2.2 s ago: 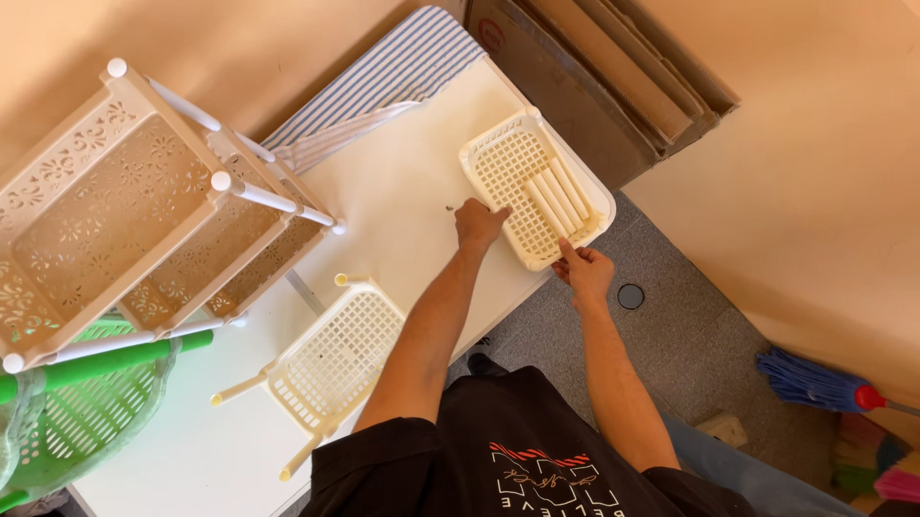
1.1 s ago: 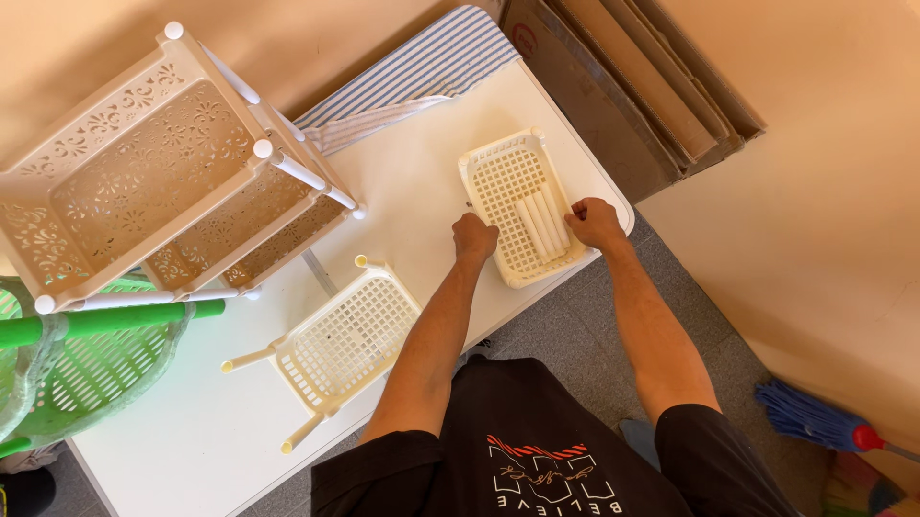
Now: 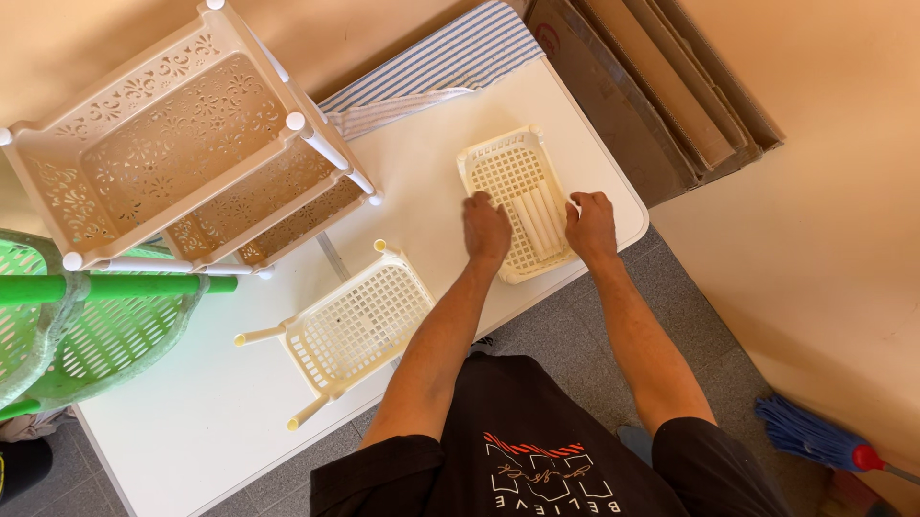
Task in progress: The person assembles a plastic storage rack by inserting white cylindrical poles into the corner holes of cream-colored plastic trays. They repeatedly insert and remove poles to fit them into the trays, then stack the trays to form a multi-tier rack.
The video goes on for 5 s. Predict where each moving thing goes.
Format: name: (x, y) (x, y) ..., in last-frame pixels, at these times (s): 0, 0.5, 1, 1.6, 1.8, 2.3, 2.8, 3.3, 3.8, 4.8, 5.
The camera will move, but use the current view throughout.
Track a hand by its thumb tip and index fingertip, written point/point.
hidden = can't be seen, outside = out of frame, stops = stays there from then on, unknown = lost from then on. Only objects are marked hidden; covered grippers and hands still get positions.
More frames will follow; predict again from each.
cream perforated plastic tray: (517, 201) (499, 196) (499, 196) (488, 210) (461, 205) (461, 205) (461, 205) (461, 205) (461, 205) (468, 216) (467, 215)
bunch of cream plastic poles: (538, 221) (512, 221) (515, 213) (575, 206) (553, 204) (547, 211) (544, 208) (549, 208) stops
left hand: (504, 208)/(489, 202) (509, 223)/(499, 231) (514, 214)/(511, 223) (566, 212)/(568, 217) (546, 210)/(547, 214) (542, 217)/(528, 215) (546, 228)/(525, 215) (541, 202)/(527, 183) (425, 193)/(408, 178) (427, 174)/(420, 177) (426, 174)/(419, 177)
right hand: (568, 205)/(572, 200) (519, 222)/(528, 212) (517, 216)/(523, 206) (571, 213)/(571, 209) (549, 212)/(552, 210) (549, 218)/(558, 212) (551, 218)/(567, 208) (556, 206)/(571, 195) (555, 190)/(565, 182) (497, 168)/(508, 171) (497, 170)/(508, 172)

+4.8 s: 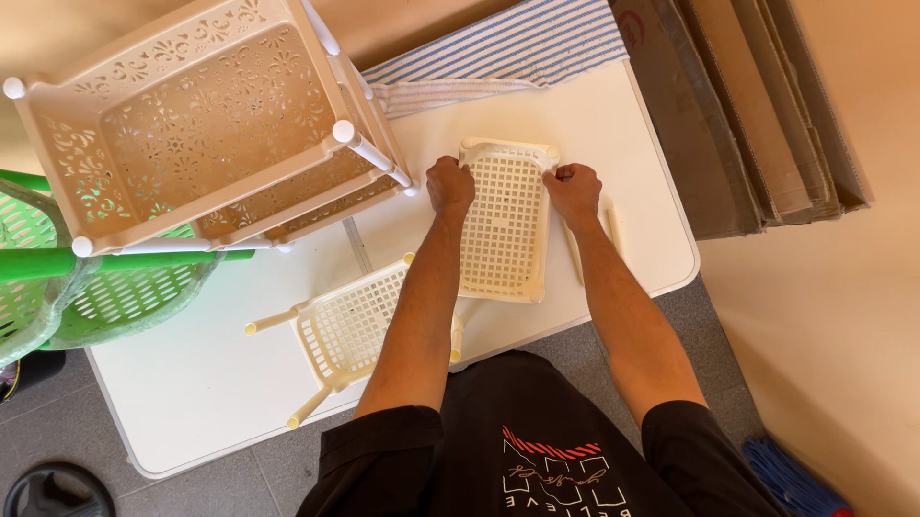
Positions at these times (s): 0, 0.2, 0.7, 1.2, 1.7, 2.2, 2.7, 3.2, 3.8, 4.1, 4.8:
cream perforated plastic tray: (503, 220) (502, 218) (505, 220) (492, 215) (494, 217) (505, 201) (595, 122) (593, 129) stops
cream perforated tray with corner sockets: hidden hidden hidden hidden hidden (495, 229) (495, 229) (495, 229) (495, 229) (494, 233) (500, 296)
left hand: (467, 165)/(459, 167) (465, 165)/(458, 167) (470, 166)/(459, 167) (455, 212)/(442, 204) (464, 261)/(435, 228) (473, 244)/(452, 216) (550, 177)/(546, 166) (563, 181)/(559, 181) (497, 205)/(480, 177) (476, 243)/(441, 220) (425, 322)/(406, 267)
right hand: (545, 173)/(555, 177) (544, 174)/(555, 177) (550, 168)/(558, 170) (537, 254)/(551, 257) (541, 267)/(547, 269) (563, 246)/(562, 243) (658, 178)/(661, 160) (645, 165)/(652, 153) (591, 200)/(597, 191) (534, 246)/(543, 241) (576, 268)/(579, 247)

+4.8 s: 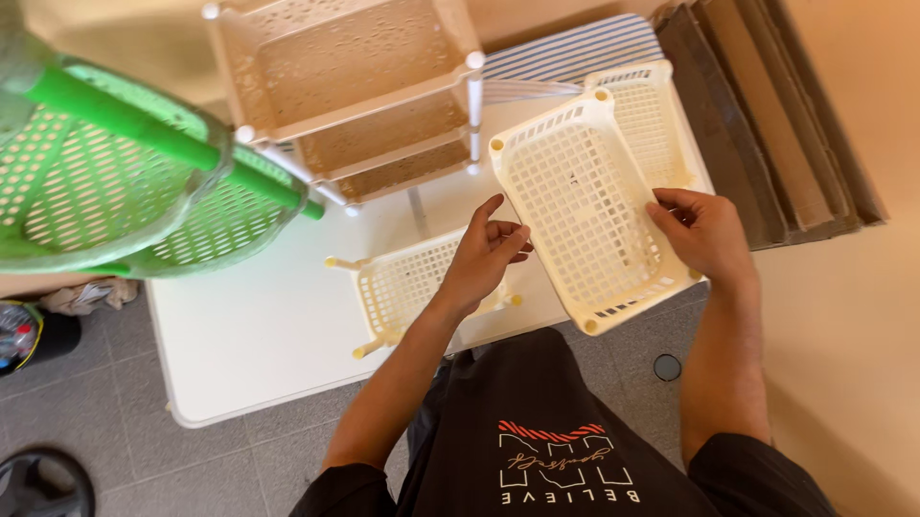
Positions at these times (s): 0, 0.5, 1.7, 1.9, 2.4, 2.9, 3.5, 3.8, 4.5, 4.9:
cream perforated tray with corner sockets: (597, 211) (474, 309) (397, 279) (393, 285) (407, 314) (431, 274) (405, 280) (412, 292) (403, 308) (407, 299)
left hand: (524, 232)/(500, 198) (407, 356)/(375, 268) (343, 321)/(276, 261) (368, 337)/(265, 271) (302, 271)/(338, 246) (304, 319)/(307, 248) (480, 367)/(431, 294) (408, 358)/(354, 298) (292, 336)/(301, 275) (334, 331)/(322, 290)
right hand: (651, 211)/(652, 197) (529, 246)/(517, 234) (571, 261)/(549, 205) (570, 260)/(547, 205) (498, 319)/(536, 224) (490, 297)/(504, 280) (480, 293)/(487, 285) (525, 267)/(556, 223) (563, 286)/(555, 230) (537, 250)/(529, 228)

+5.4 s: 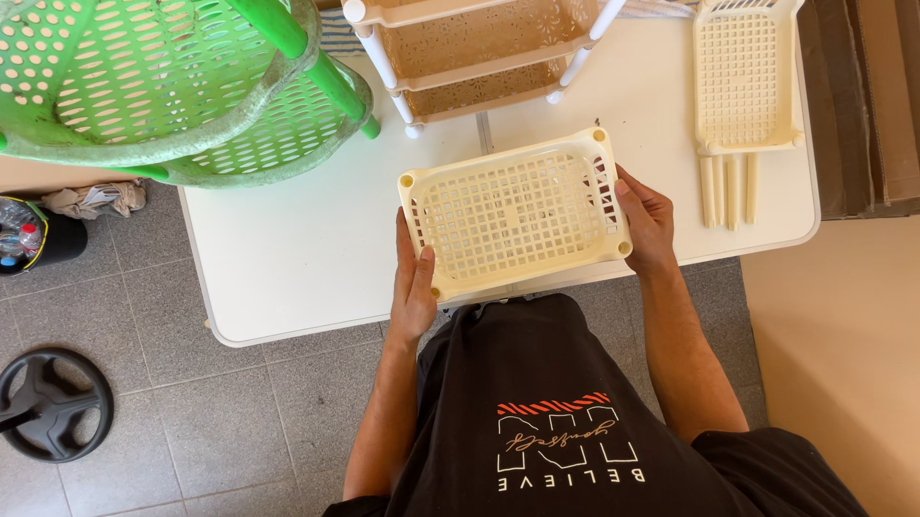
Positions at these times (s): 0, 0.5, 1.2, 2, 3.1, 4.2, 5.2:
cream perforated tray with corner sockets: (513, 215) (510, 215) (514, 220) (505, 199) stops
left hand: (427, 249)/(405, 212) (419, 243)/(403, 208) (467, 302)/(422, 246) (444, 279)/(431, 255) (422, 267)/(434, 249) (390, 149)/(416, 154) (409, 141)/(377, 127)
right hand: (621, 184)/(609, 165) (617, 186)/(606, 168) (618, 264)/(626, 224) (601, 238)/(613, 216) (624, 232)/(599, 227) (584, 116)/(562, 128) (637, 142)/(618, 140)

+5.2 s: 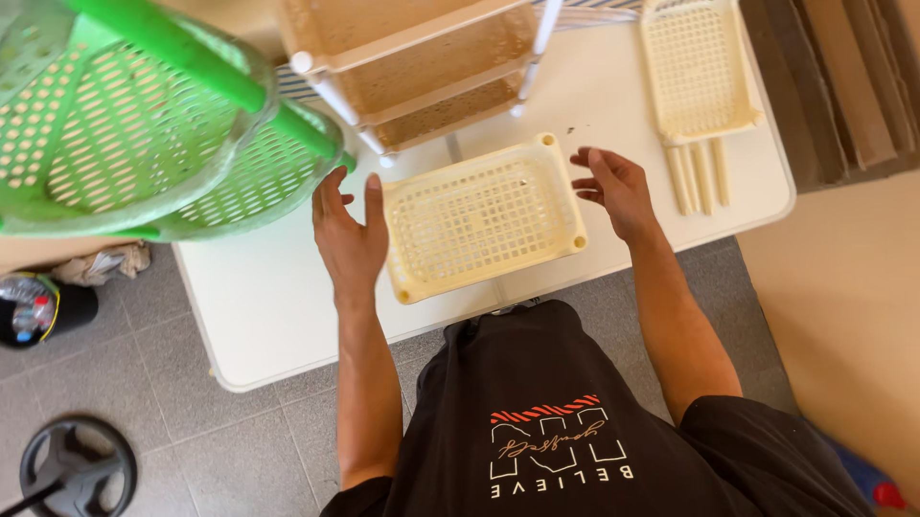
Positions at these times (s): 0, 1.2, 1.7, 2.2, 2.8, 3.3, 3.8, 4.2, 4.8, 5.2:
single cream plastic pole: (678, 180) (681, 181) (666, 163) (472, 211) (349, 175) (361, 179) (367, 188) stops
left hand: (375, 181)/(345, 171) (676, 192)/(669, 184) (667, 184)/(660, 161) (464, 235)/(462, 222) (358, 195)/(346, 183) (367, 197)/(357, 182) (374, 200)/(356, 185) (370, 199)/(355, 179) (374, 218)/(381, 218) (375, 219)/(386, 227)
right hand: (595, 153)/(579, 153) (681, 195)/(683, 187) (677, 189)/(667, 169) (491, 232)/(477, 214) (357, 202)/(345, 185) (364, 202)/(360, 188) (373, 203)/(374, 188) (367, 206)/(371, 188) (360, 205)/(338, 186) (367, 201)/(354, 190)

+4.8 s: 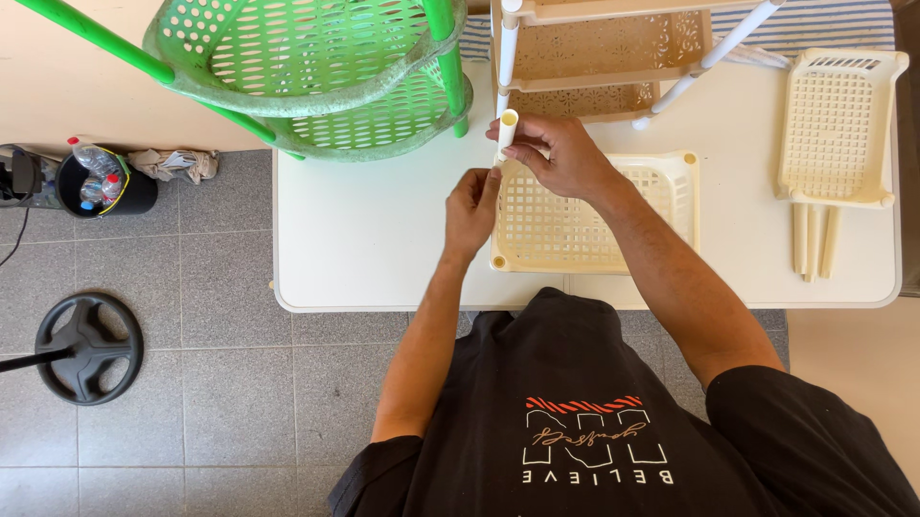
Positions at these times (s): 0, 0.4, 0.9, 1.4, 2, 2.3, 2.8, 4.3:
cream perforated tray with corner sockets: (595, 213) (599, 209) (600, 207) (599, 205) (602, 207) (601, 205) (604, 205) (634, 196)
single cream plastic pole: (505, 138) (505, 140) (505, 141) (503, 141) (506, 145) (504, 144) (505, 142) (546, 140)
left hand: (496, 173)/(498, 177) (498, 174)/(501, 186) (499, 175)/(502, 186) (497, 175)/(500, 187) (499, 177)/(501, 189) (497, 175)/(501, 188) (499, 177)/(501, 189) (841, 269)/(836, 261)
right hand: (505, 151)/(492, 126) (506, 151)/(498, 137) (499, 159)/(499, 135) (498, 153)/(497, 138) (501, 157)/(493, 135) (497, 157)/(497, 139) (500, 159)/(494, 131) (801, 234)/(807, 227)

